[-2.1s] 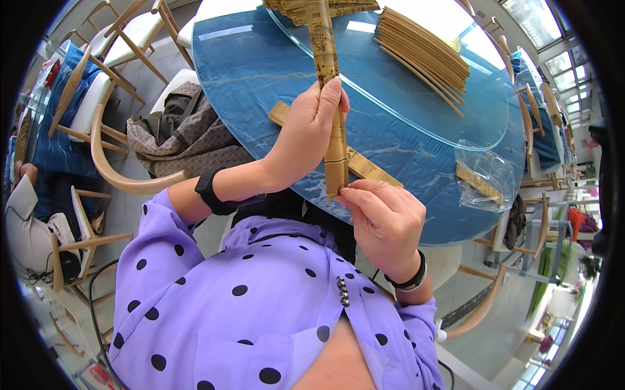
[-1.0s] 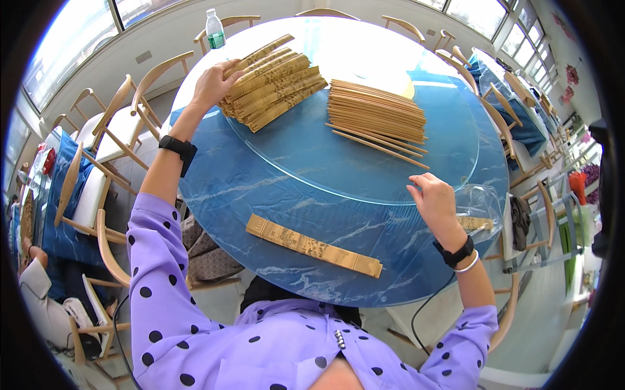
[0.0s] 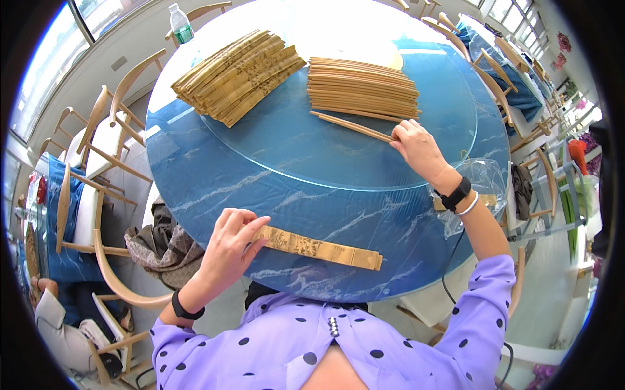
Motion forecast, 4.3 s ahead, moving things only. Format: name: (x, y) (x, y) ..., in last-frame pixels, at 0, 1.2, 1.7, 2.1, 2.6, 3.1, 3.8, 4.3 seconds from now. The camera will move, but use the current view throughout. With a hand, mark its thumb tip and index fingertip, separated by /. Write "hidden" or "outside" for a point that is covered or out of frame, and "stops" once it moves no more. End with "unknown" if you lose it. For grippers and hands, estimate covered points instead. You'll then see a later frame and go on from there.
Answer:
pair of wooden chopsticks: (363, 130) (354, 283) (393, 252) (389, 256) (386, 268) (379, 273) (374, 267) (374, 272)
gold printed paper chopstick sleeve: (309, 248) (309, 248) (309, 248) (296, 244) (292, 275) (288, 277) stops
left hand: (265, 241)/(267, 219) (295, 257)/(328, 243) (345, 264)/(352, 240) (339, 258)/(347, 239) (350, 301)/(364, 257) (349, 315)/(346, 275) (344, 300)/(340, 272) (344, 299)/(346, 274)
right hand: (393, 143)/(398, 140) (350, 279)/(368, 272) (386, 251)/(393, 251) (379, 259)/(380, 250) (367, 286)/(360, 282) (363, 298)/(355, 295) (355, 287)/(349, 277) (353, 289)/(349, 287)

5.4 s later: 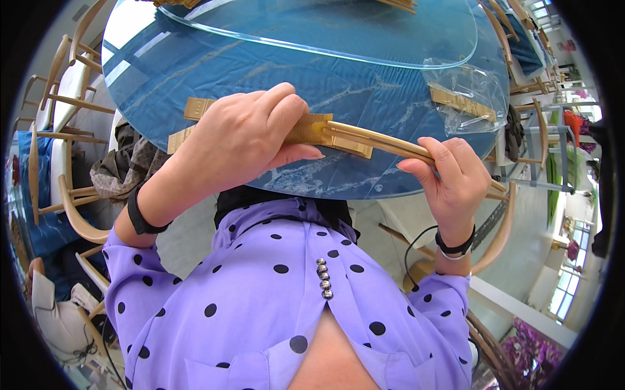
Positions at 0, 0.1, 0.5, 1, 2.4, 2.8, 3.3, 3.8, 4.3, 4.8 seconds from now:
pair of wooden chopsticks: (415, 151) (410, 153) (404, 149) (399, 144) (317, 128) (313, 129) (321, 138) (320, 148) (292, 142) (296, 149)
gold printed paper chopstick sleeve: (239, 130) (236, 130) (237, 140) (243, 132) (225, 66) (202, 59) (199, 50) (202, 61) (172, 58) (190, 57)
left hand: (313, 156)/(285, 121) (315, 155)/(285, 121) (311, 128)/(299, 121) (305, 118)/(303, 117) (237, 86)/(266, 103) (254, 101)/(265, 134) (243, 92)/(257, 115) (218, 81)/(238, 103) (181, 81)/(204, 94) (205, 86)/(227, 101)
right hand: (394, 164)/(425, 142) (390, 166)/(419, 143) (383, 164)/(409, 137) (385, 159)/(407, 130) (328, 159)/(335, 120) (342, 176)/(348, 135) (333, 166)/(342, 125) (318, 165)/(326, 124) (311, 179)/(318, 161) (300, 171)/(306, 158)

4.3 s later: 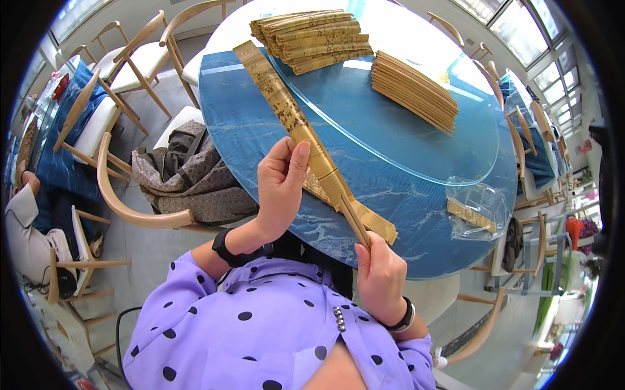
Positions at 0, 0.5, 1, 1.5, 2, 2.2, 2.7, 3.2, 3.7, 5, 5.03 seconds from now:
pair of wooden chopsticks: (352, 215) (354, 221) (352, 221) (349, 222) (349, 225) (353, 233) (347, 228) hidden hidden hidden hidden
gold printed paper chopstick sleeve: (292, 117) (304, 124) (302, 122) (291, 121) (298, 128) (301, 128) (298, 132) (311, 138) (325, 138) (310, 11) (308, 12)
left hand: (303, 142)/(311, 159) (315, 154)/(322, 170) (311, 152)/(310, 174) (298, 134)/(325, 155) (308, 144)/(331, 167) (310, 144)/(332, 169) (307, 144)/(329, 171) (317, 144)/(331, 171) (333, 152)/(336, 178) (314, 34)/(316, 24) (312, 30)/(316, 21)
right hand: (356, 245)/(364, 234) (352, 237)/(357, 229) (347, 236)/(355, 227) (343, 236)/(351, 229) (343, 236)/(352, 227) (339, 237)/(351, 227) (335, 235)/(350, 237) (341, 236)/(354, 227) (338, 235)/(346, 224) (431, 170)/(437, 160) (436, 166)/(441, 156)

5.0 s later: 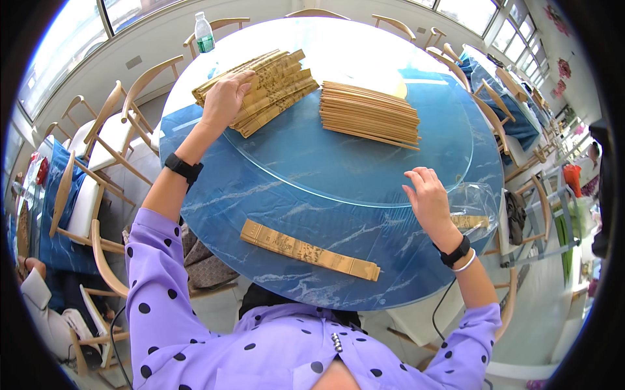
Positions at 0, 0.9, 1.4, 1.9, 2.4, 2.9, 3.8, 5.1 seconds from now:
pair of wooden chopsticks: (371, 136) (370, 137) (369, 142) (372, 164) (371, 251) (370, 292) (385, 270) (386, 270)
gold printed paper chopstick sleeve: (309, 253) (309, 253) (309, 253) (309, 253) (309, 253) (309, 253) (311, 251) (294, 263)
left hand: (249, 85)/(251, 74) (260, 137)/(262, 115) (290, 244)/(300, 226) (318, 267)/(327, 246) (318, 230)/(318, 215) (334, 279)/(339, 268) (329, 267)/(340, 251) (346, 299)/(354, 261)
right hand: (406, 187)/(409, 176) (390, 155)/(393, 140) (385, 156)/(391, 145) (386, 174)/(391, 170) (375, 251)/(387, 246) (353, 293)/(369, 291) (375, 274)/(378, 271) (362, 283)/(356, 279)

